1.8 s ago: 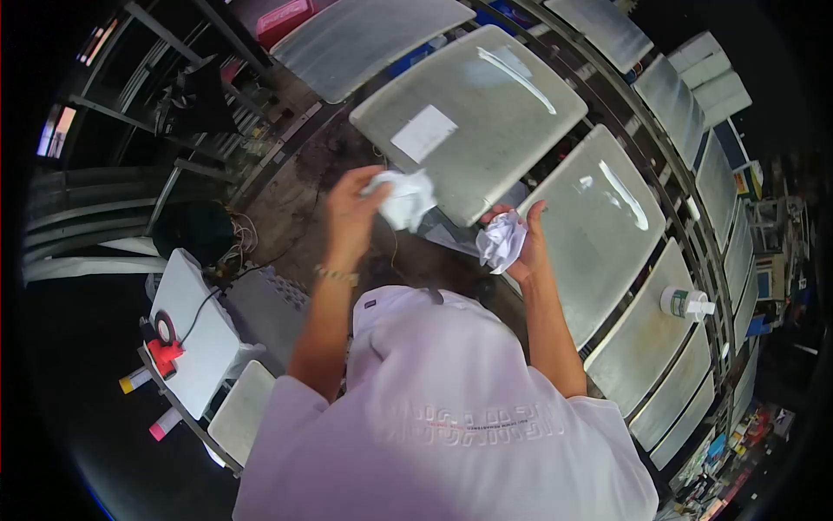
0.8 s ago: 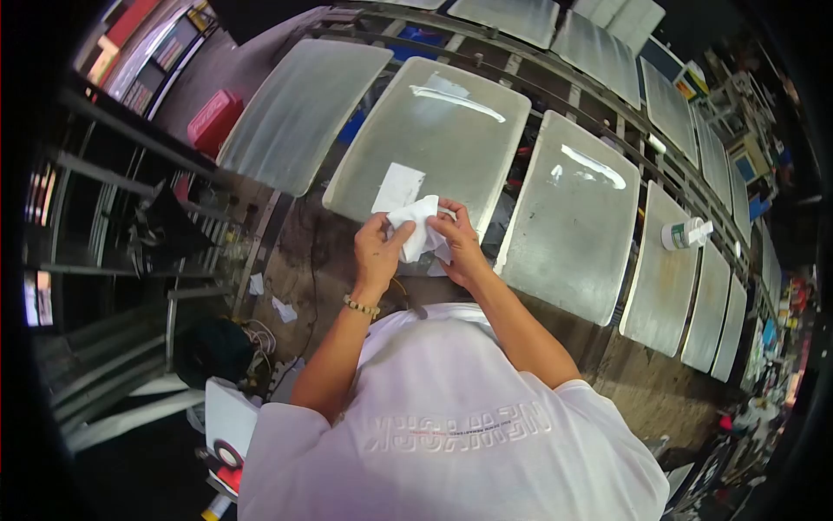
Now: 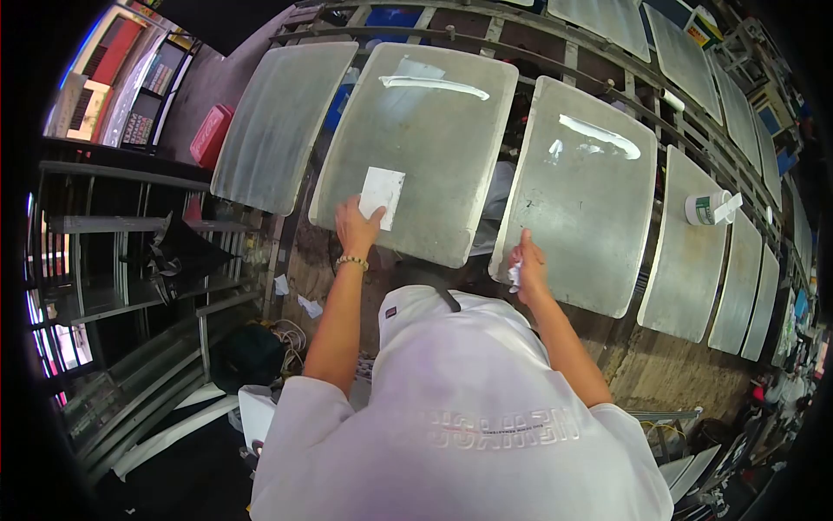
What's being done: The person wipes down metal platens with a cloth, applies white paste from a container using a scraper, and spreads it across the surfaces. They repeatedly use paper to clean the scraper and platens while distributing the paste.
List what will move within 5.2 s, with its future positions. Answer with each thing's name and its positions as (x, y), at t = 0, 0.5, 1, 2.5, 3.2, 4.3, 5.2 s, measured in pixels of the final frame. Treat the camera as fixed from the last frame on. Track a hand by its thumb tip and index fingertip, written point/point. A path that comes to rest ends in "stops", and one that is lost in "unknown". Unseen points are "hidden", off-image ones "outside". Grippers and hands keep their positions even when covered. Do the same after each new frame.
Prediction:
crumpled white cloth: (515, 275) (504, 263) (445, 224) (498, 277) (548, 296) (588, 281) (567, 183)
flat white rectangular scraper: (380, 198) (382, 197) (381, 152) (422, 69) (440, 59) (463, 106) (490, 93)
left hand: (380, 207)/(358, 194) (363, 203)/(363, 197) (383, 171)/(378, 163) (407, 63)/(417, 61) (423, 57)/(437, 54) (447, 105)/(459, 100) (477, 89)/(488, 85)
right hand: (522, 225)/(517, 252) (526, 221)/(507, 251) (423, 213)/(434, 222) (509, 241)/(499, 266) (555, 268)/(548, 288) (579, 261)/(582, 274) (557, 175)/(566, 180)

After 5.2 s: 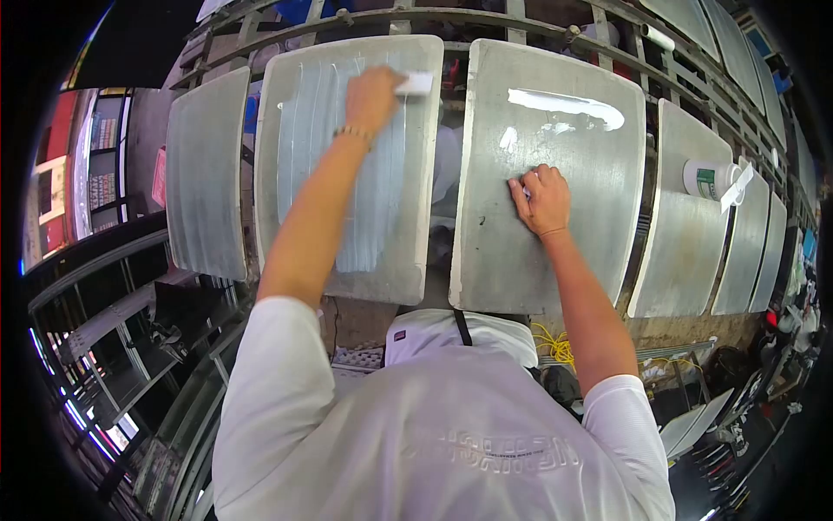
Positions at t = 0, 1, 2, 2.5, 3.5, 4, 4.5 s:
flat white rectangular scraper: (410, 83) (349, 103) (322, 153) (343, 110) (292, 182) (271, 162) (284, 124)
left hand: (389, 87)/(404, 76) (326, 106)/(333, 101) (296, 162)/(306, 149) (324, 118)/(334, 105) (276, 195)/(285, 180) (251, 177)/(258, 159) (273, 135)/(279, 121)

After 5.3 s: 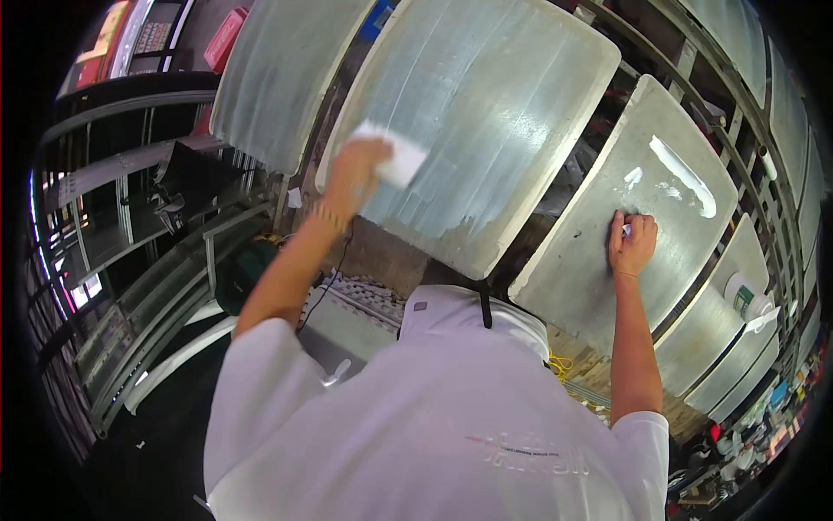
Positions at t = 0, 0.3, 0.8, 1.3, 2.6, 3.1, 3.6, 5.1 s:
flat white rectangular scraper: (393, 154) (371, 185) (459, 18) (394, 186) (556, 55) (497, 192) (513, 145) (513, 141)
left hand: (371, 165)/(388, 150) (340, 196)/(361, 178) (435, 12)/(447, 7) (359, 189)/(380, 176) (527, 43)/(549, 36) (478, 199)/(498, 188) (477, 140)/(504, 126) (479, 137)/(500, 126)

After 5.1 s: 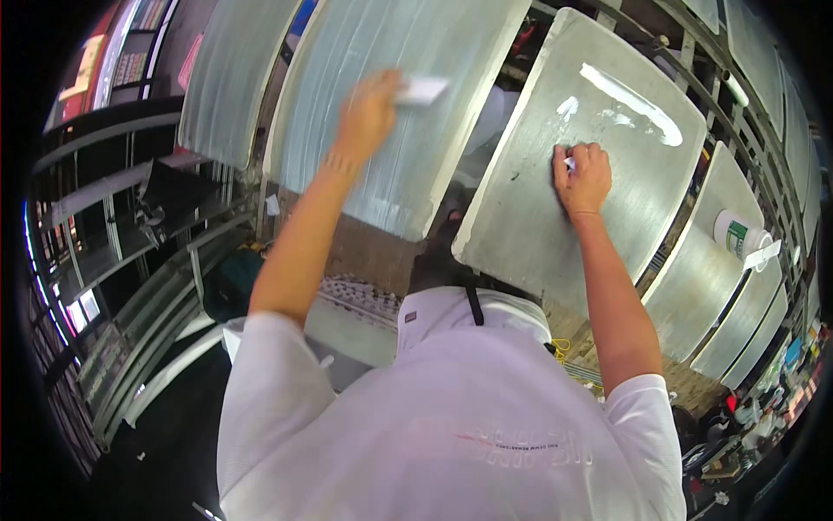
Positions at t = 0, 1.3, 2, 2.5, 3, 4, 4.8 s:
crumpled white cloth: (569, 163) (571, 164) (570, 162) (612, 182) (610, 292) (607, 287) (605, 284)
flat white rectangular scraper: (418, 90) hidden (302, 213) (446, 146) (597, 184) (524, 209) (544, 233)
left hand: (384, 93)/(401, 78) outside (288, 221)/(295, 210) (435, 158)/(443, 138) (593, 194)/(607, 180) (526, 212)/(513, 192) (542, 242)/(541, 227)
right hand: (559, 146)/(569, 154) (557, 145)/(568, 155) (557, 143)/(568, 154) (607, 156)/(615, 171) (610, 273)/(612, 283) stops

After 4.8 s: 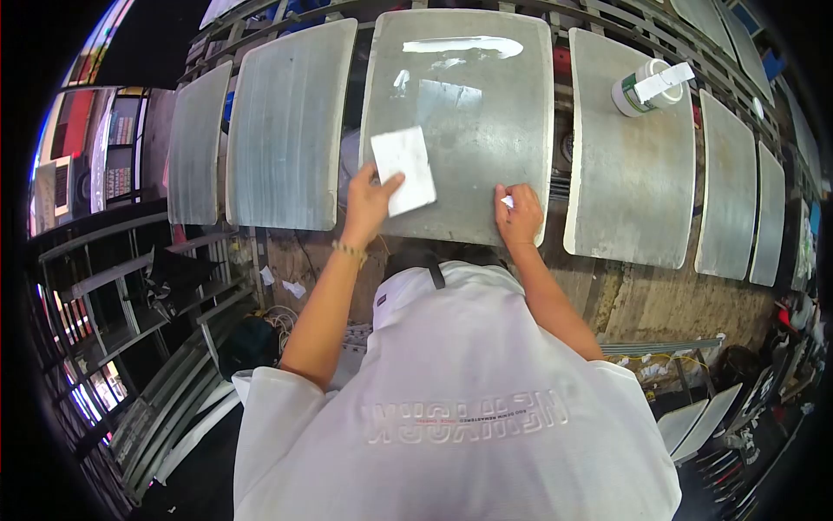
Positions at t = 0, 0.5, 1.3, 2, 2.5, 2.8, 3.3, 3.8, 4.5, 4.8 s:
crumpled white cloth: (508, 201) (510, 211) (431, 184) (413, 190) (449, 175) (448, 200) stops
flat white rectangular scraper: (402, 171) (386, 187) (392, 193) (369, 215) (270, 89) (287, 41) (261, 212) (257, 50) (244, 229) (238, 113)
left hand: (402, 178)/(399, 168) (382, 190)/(378, 185) (387, 200)/(378, 185) (330, 215)/(334, 194) (256, 92)/(261, 83) (273, 48)/(284, 37) (253, 222)/(261, 208) (246, 56)/(255, 45) (237, 238)/(244, 222) (223, 123)/(231, 110)
right hand: (499, 185)/(508, 194) (505, 189)/(511, 195) (424, 174)/(423, 163) (393, 184)/(395, 180) (443, 161)/(452, 161) (444, 184)/(453, 185) stops

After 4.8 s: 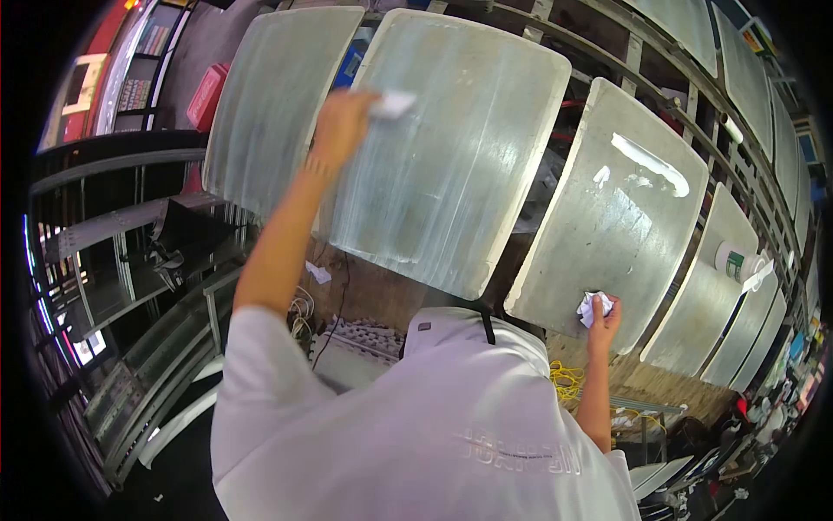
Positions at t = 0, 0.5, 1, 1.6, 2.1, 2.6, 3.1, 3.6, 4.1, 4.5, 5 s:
crumpled white cloth: (594, 309) (593, 309) (593, 308) (592, 309) (592, 309) (593, 310) (593, 311) (602, 331) (632, 359) (686, 325) (702, 307)
flat white rectangular scraper: (388, 103) (414, 58) (348, 267) (444, 76) (385, 288) (523, 56) (435, 316) (563, 270) (648, 156) (583, 291) (683, 185)
left hand: (359, 106)/(378, 92) (389, 57)/(407, 47) (328, 274)/(343, 259) (418, 74)/(434, 62) (363, 298)/(379, 285) (503, 54)/(514, 50) (414, 325)/(432, 312) (540, 277)/(555, 266) (640, 151)/(644, 146) (566, 292)/(581, 282) (676, 184)/(680, 175)
right hand: (598, 293)/(599, 295) (599, 293)/(600, 294) (597, 293)/(599, 294) (597, 296)/(598, 294) (597, 296)/(598, 294) (596, 298)/(599, 294) (596, 301)/(596, 296) (605, 322)/(607, 314) (637, 351)/(641, 346) (693, 318)/(695, 313) (702, 305)/(706, 300)

